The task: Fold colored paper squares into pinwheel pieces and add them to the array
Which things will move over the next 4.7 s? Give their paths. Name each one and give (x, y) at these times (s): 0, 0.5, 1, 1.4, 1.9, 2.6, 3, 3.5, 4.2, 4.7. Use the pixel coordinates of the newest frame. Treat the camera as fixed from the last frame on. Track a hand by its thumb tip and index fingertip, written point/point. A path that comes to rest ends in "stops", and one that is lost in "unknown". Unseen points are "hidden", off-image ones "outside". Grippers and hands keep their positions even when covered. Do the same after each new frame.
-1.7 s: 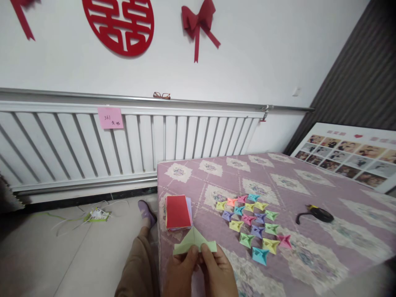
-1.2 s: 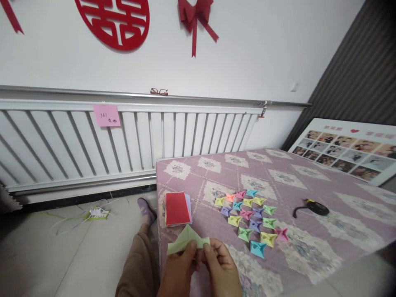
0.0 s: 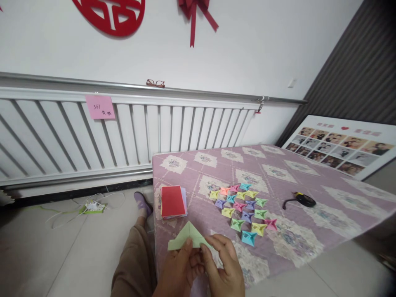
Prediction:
light green folded paper: (189, 233) (190, 234) (193, 237) (193, 238) (191, 238) (180, 236) (182, 233) (186, 238) (189, 241) (189, 241)
left hand: (192, 238)/(200, 242) (194, 236)/(203, 240) (193, 241)/(204, 250) (196, 242)/(202, 246) (195, 240)/(199, 252) (196, 239)/(190, 249) (193, 242)/(190, 251) (197, 252)/(196, 254) (198, 257)/(199, 261) (199, 258)/(198, 264)
right hand: (205, 247)/(203, 236) (206, 249)/(202, 244) (208, 246)/(207, 259) (206, 246)/(209, 253) (207, 245)/(206, 259) (195, 249)/(197, 262) (196, 246)/(197, 262) (199, 250)/(197, 258) (197, 253)/(200, 265) (200, 256)/(198, 267)

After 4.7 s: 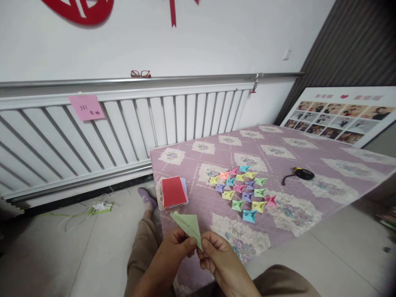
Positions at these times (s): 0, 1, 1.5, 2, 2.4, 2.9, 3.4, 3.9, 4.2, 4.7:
light green folded paper: (190, 226) (187, 227) (186, 223) (192, 230) (207, 246) (203, 253) (203, 256) (199, 263) (194, 263) (196, 250)
left hand: (200, 240)/(200, 245) (199, 237)/(196, 240) (199, 235)/(198, 236) (199, 247)/(200, 248) (197, 262)/(194, 269) (197, 251)/(195, 256) (200, 249)/(197, 254) (197, 250)/(196, 256) (196, 246)/(200, 245) (206, 253)/(205, 248)
right hand: (201, 238)/(201, 248) (202, 234)/(202, 245) (198, 238)/(199, 249) (200, 243)/(203, 239) (198, 244)/(198, 247) (199, 239)/(200, 246) (203, 235)/(207, 249) (203, 237)/(206, 247) (204, 245)/(209, 256) (204, 242)/(206, 246)

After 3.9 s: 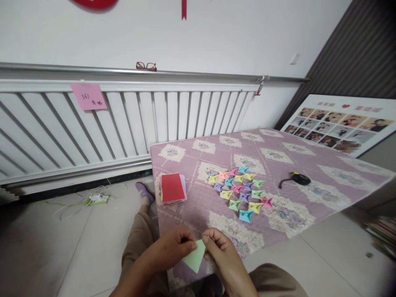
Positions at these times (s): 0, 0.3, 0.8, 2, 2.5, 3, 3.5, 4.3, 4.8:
light green folded paper: (196, 257) (191, 257) (194, 245) (189, 224) (191, 223) (191, 224) (192, 226) (191, 221) (202, 202)
left hand: (194, 245)/(193, 250) (194, 241)/(198, 240) (204, 248)/(203, 243) (201, 227)/(202, 232) (202, 225)/(205, 235) (199, 226)/(203, 233) (197, 228)/(203, 243) (195, 223)/(201, 232) unknown
right hand: (201, 233)/(203, 242) (202, 240)/(206, 251) (203, 238)/(203, 241) (208, 234)/(206, 227) (209, 235)/(207, 228) (209, 237)/(206, 231) (209, 235)/(206, 241) (207, 224)/(205, 232) (217, 205)/(218, 215)

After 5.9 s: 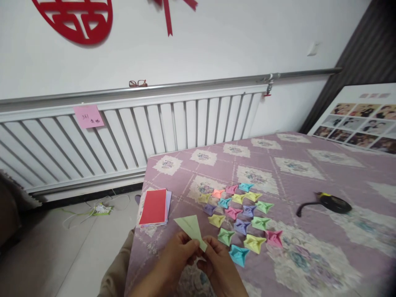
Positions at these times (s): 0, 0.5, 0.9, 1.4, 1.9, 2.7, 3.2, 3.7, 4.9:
light green folded paper: (191, 228) (189, 229) (189, 233) (190, 237) (189, 240) (187, 232) (183, 233) hidden (197, 265)
left hand: (200, 243)/(199, 245) (193, 246)/(197, 248) (197, 250)/(198, 253) (200, 255)/(200, 263) (199, 260)/(199, 266) (196, 246)/(194, 251) (200, 244)/(196, 247) unknown
right hand: (202, 238)/(202, 246) (195, 246)/(197, 255) (196, 248)/(201, 260) (200, 253)/(200, 264) (197, 259)/(196, 267) (198, 251)/(198, 258) (196, 250)/(197, 261) (199, 248)/(199, 246) (202, 247)/(203, 257)

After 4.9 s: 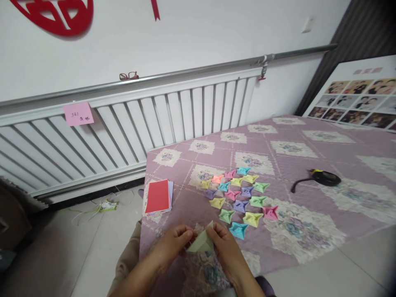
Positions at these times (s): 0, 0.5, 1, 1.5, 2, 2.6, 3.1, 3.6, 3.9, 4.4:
light green folded paper: (202, 241) (200, 247) (197, 239) (193, 230) (191, 236) (181, 250) (176, 250) (172, 252) (171, 253) (171, 249)
left hand: (196, 233)/(197, 238) (201, 238)/(195, 242) (196, 239)/(195, 241) (187, 233)/(190, 226) (182, 233)/(189, 221) (178, 243)/(175, 249) (173, 244)/(171, 247) (171, 244)/(170, 246) (172, 247)/(171, 246) (171, 241)/(176, 235)
right hand: (206, 225)/(208, 234) (202, 229)/(203, 238) (203, 227)/(203, 220) (196, 240)/(191, 240) (196, 245)/(197, 250) (186, 245)/(189, 257) (179, 241)/(183, 255) (174, 240)/(179, 250) (174, 238)/(179, 250) (174, 233)/(184, 238)

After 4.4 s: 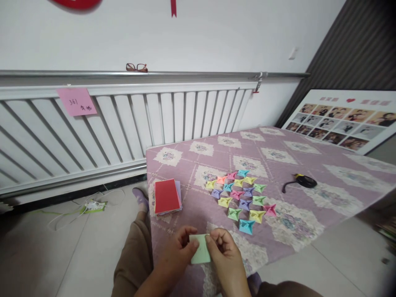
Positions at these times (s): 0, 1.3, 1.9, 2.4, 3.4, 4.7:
left hand: (200, 241)/(198, 236) (189, 250)/(193, 249) (189, 250)/(191, 248) (191, 249)/(189, 250) (189, 254)/(188, 257) (186, 256)/(188, 255)
right hand: (206, 234)/(211, 238) (199, 241)/(200, 244) (206, 254)/(202, 247) (207, 253)/(205, 255) (205, 259)/(200, 260) (205, 258)/(204, 257)

